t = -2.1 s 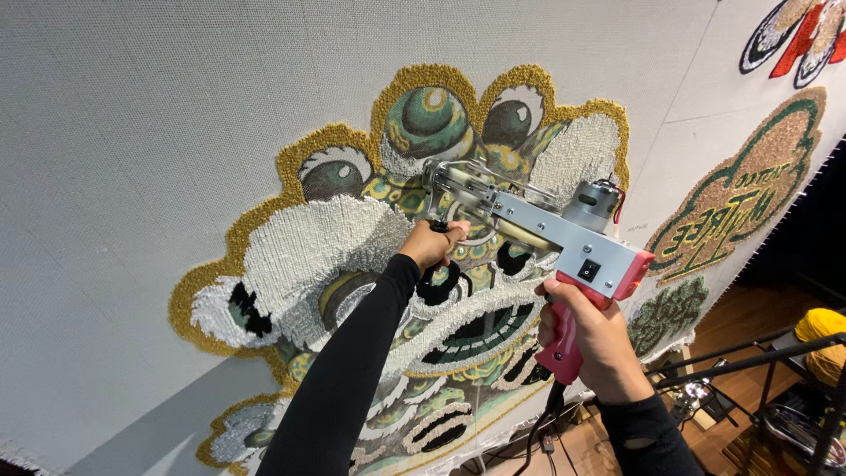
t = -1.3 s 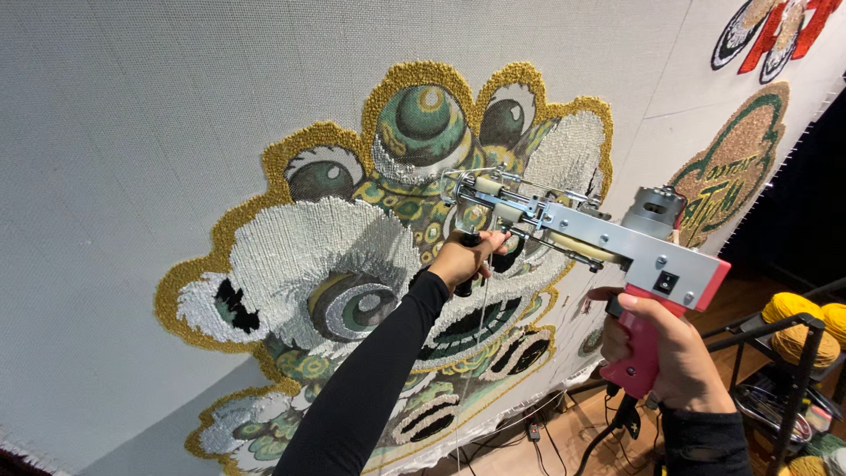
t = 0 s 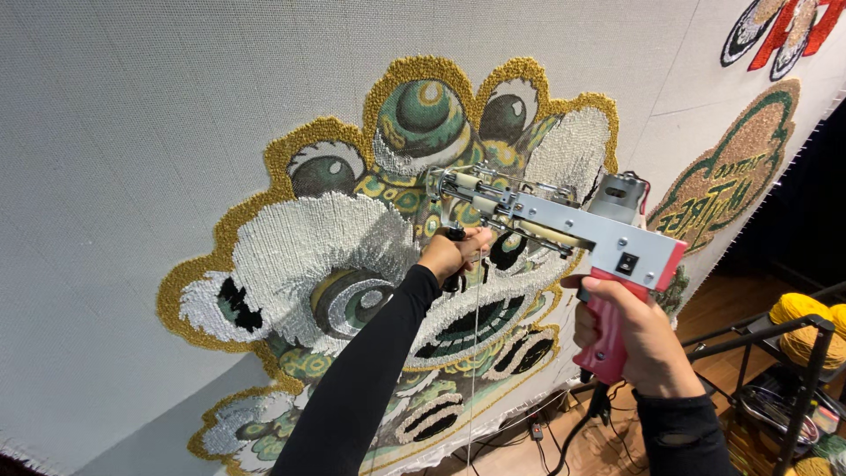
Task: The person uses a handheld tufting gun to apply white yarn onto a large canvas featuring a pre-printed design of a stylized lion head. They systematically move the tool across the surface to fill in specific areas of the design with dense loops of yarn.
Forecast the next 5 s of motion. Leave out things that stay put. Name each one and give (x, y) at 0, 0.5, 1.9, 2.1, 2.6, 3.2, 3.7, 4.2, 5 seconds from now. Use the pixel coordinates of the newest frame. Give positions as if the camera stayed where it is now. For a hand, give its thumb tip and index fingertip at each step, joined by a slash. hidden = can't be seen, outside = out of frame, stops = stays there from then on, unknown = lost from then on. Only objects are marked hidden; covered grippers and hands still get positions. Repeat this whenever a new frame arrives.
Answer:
pink and silver tufting gun: (568, 227) (545, 226) (586, 226) (610, 240) (597, 240) (588, 237) (591, 236) (593, 237) (557, 223)
left hand: (490, 233)/(488, 234) (466, 231)/(468, 234) (496, 229)/(496, 229) (507, 241)/(509, 243) (501, 247)/(500, 253) (493, 247)/(491, 254) (498, 242)/(496, 242) (499, 243)/(500, 244) (479, 230)/(475, 239)
right hand: (590, 284)/(577, 286) (550, 277)/(540, 279) (608, 284)/(589, 288) (631, 299)/(621, 310) (618, 301)/(606, 305) (608, 297)/(577, 301) (609, 298)/(582, 299) (612, 300)/(585, 300) (570, 282)/(560, 284)

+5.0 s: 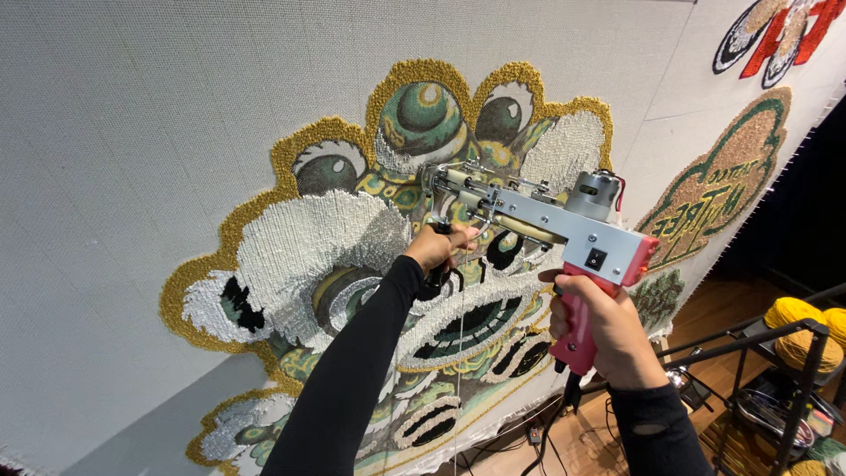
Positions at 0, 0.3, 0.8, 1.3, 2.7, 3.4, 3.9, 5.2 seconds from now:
pink and silver tufting gun: (551, 225) (546, 221) (538, 225) (542, 225) (587, 236) (602, 253) (590, 248) (531, 226)
left hand: (474, 232)/(470, 241) (465, 235)/(465, 237) (454, 226)/(452, 232) (456, 223)/(454, 229) (490, 233)/(498, 239) (492, 260)/(496, 265) (492, 254)/(492, 257) (455, 231)/(453, 238)
right hand: (565, 281)/(555, 283) (560, 276)/(553, 281) (546, 278)/(533, 285) (549, 276)/(534, 282) (606, 298)/(601, 308) (622, 317)/(620, 323) (612, 312)/(602, 313) (537, 284)/(529, 287)

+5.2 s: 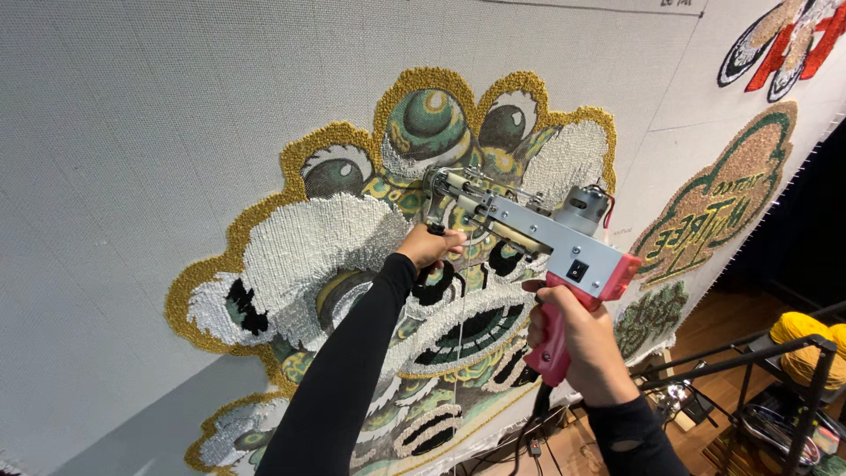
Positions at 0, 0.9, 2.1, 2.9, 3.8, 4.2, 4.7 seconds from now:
pink and silver tufting gun: (541, 233) (548, 231) (563, 229) (633, 247) (601, 245) (585, 236) (553, 227)
left hand: (464, 235)/(461, 241) (454, 228)/(449, 235) (476, 217)/(464, 238) (520, 246)/(526, 248) (501, 252)/(502, 259) (490, 244)/(493, 249) (473, 242)/(470, 247)
right hand: (547, 291)/(538, 293) (549, 290)/(532, 291) (564, 289)/(551, 289) (656, 313)/(641, 326) (618, 303)/(603, 308) (601, 292)/(582, 297) (564, 285)/(554, 287)

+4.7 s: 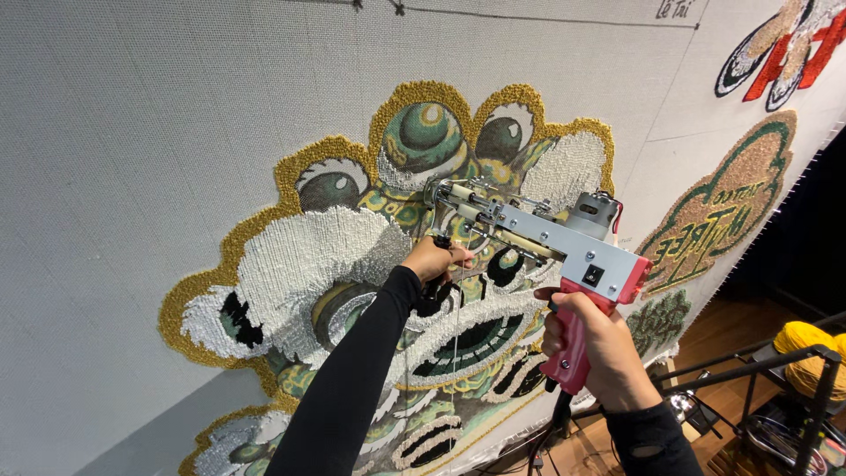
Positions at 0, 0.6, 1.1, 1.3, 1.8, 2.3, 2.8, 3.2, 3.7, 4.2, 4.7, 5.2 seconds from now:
pink and silver tufting gun: (549, 239) (546, 239) (551, 235) (551, 234) (559, 233) (602, 249) (623, 261) (605, 262) (597, 258) (551, 241) (543, 239) (550, 236)
left hand: (470, 254)/(468, 259) (455, 241)/(451, 251) (462, 235)/(457, 246) (462, 232)/(455, 252) (472, 228)/(464, 244) (508, 246)/(509, 245) (512, 260)/(515, 268) (497, 271)/(503, 276) (495, 270)/(498, 274) (477, 246)/(476, 249) (457, 235)/(449, 244) (464, 230)/(454, 249)
right hand: (559, 297)/(549, 299) (550, 300)/(531, 299) (553, 296)/(538, 298) (555, 294)/(539, 295) (566, 292)/(550, 293) (620, 313)/(619, 321) (645, 329)/(645, 343) (627, 327)/(620, 338) (619, 321)/(588, 320) (563, 304)/(557, 304) (544, 300)/(527, 298) (554, 297)/(537, 295)

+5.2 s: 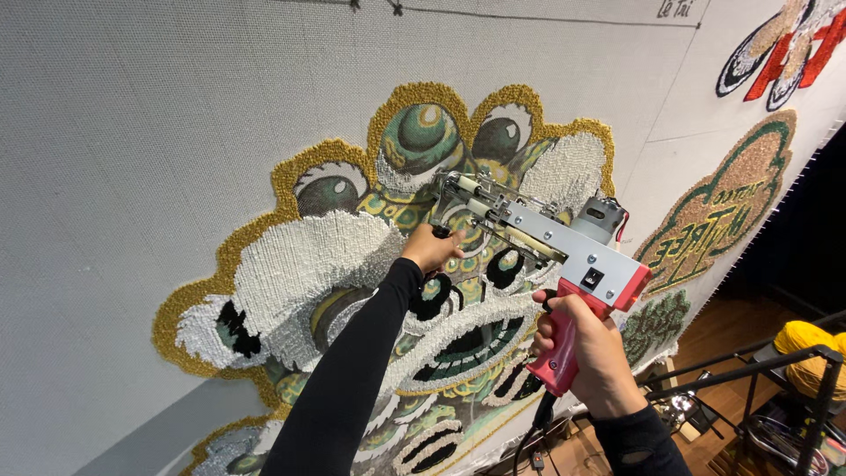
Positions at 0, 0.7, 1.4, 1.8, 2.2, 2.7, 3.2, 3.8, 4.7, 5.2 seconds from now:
pink and silver tufting gun: (551, 238) (558, 237) (627, 256) (618, 267) (606, 262) (596, 257) (586, 249) (547, 241) (559, 238) (559, 235)
left hand: (464, 232)/(455, 252) (472, 226)/(463, 247) (521, 251)/(526, 253) (514, 262)/(515, 268) (502, 267)/(506, 270) (497, 263)/(497, 271) (485, 263)/(485, 271) (472, 244)/(471, 248) (463, 236)/(454, 247) (465, 232)/(459, 249)
right hand: (556, 301)/(539, 299) (564, 299)/(549, 297) (652, 328)/(644, 334) (643, 335)/(640, 347) (629, 329)/(625, 337) (620, 321)/(610, 325) (607, 313)/(583, 311) (556, 310)/(541, 301) (562, 302)/(543, 300) (563, 300)/(546, 298)

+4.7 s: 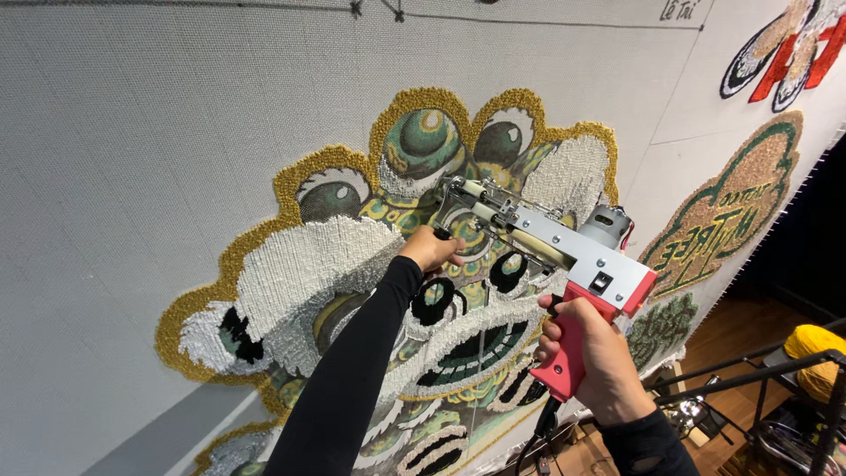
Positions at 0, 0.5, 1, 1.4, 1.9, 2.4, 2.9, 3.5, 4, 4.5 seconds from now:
pink and silver tufting gun: (558, 242) (558, 239) (562, 238) (569, 240) (613, 256) (630, 267) (609, 264) (590, 251) (559, 239) (561, 236)
left hand: (462, 241)/(454, 251) (464, 237)/(458, 253) (474, 232)/(466, 251) (483, 230)/(476, 246) (517, 245)/(521, 249) (519, 263)/(525, 266) (506, 268)/(510, 274) (492, 256)/(498, 260) (470, 240)/(470, 251) (471, 234)/(464, 247)
right hand: (561, 306)/(542, 305) (563, 305)/(545, 303) (569, 305)/(555, 301) (577, 304)/(567, 299) (634, 328)/(608, 311) (655, 340)/(642, 345) (634, 331)/(627, 338) (611, 321)/(605, 325) (567, 305)/(547, 300) (566, 299)/(548, 297)

